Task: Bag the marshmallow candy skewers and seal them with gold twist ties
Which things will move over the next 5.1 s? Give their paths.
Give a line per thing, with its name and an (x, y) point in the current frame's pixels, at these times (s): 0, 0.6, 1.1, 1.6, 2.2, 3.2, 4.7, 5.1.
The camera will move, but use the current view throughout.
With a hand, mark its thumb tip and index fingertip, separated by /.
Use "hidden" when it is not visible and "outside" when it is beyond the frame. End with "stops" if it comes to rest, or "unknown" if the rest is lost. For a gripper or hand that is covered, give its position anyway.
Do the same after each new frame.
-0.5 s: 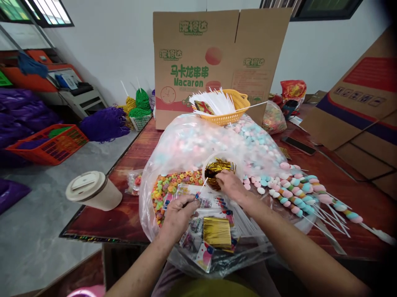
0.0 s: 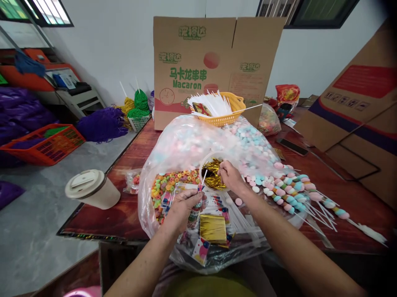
marshmallow skewer in printed clear bag: (194, 211) (192, 216) (203, 227) (215, 250) (217, 249) (232, 220) (303, 245) hidden
gold twist tie: hidden (219, 167) (212, 206) (213, 219) (216, 221) hidden hidden hidden
left hand: (205, 196)/(203, 199) (200, 198)/(198, 201) (214, 212)/(213, 208) (227, 225)/(228, 228) (225, 230)/(221, 239) (206, 209)/(219, 214) (225, 248)/(213, 245) (202, 239)/(194, 240)
right hand: (219, 171)/(218, 173) (218, 166)/(218, 167) (212, 214)/(207, 204) (226, 223)/(213, 203) (226, 228)/(224, 235) (233, 233)/(231, 241) (290, 243)/(288, 235) (336, 280)/(340, 275)

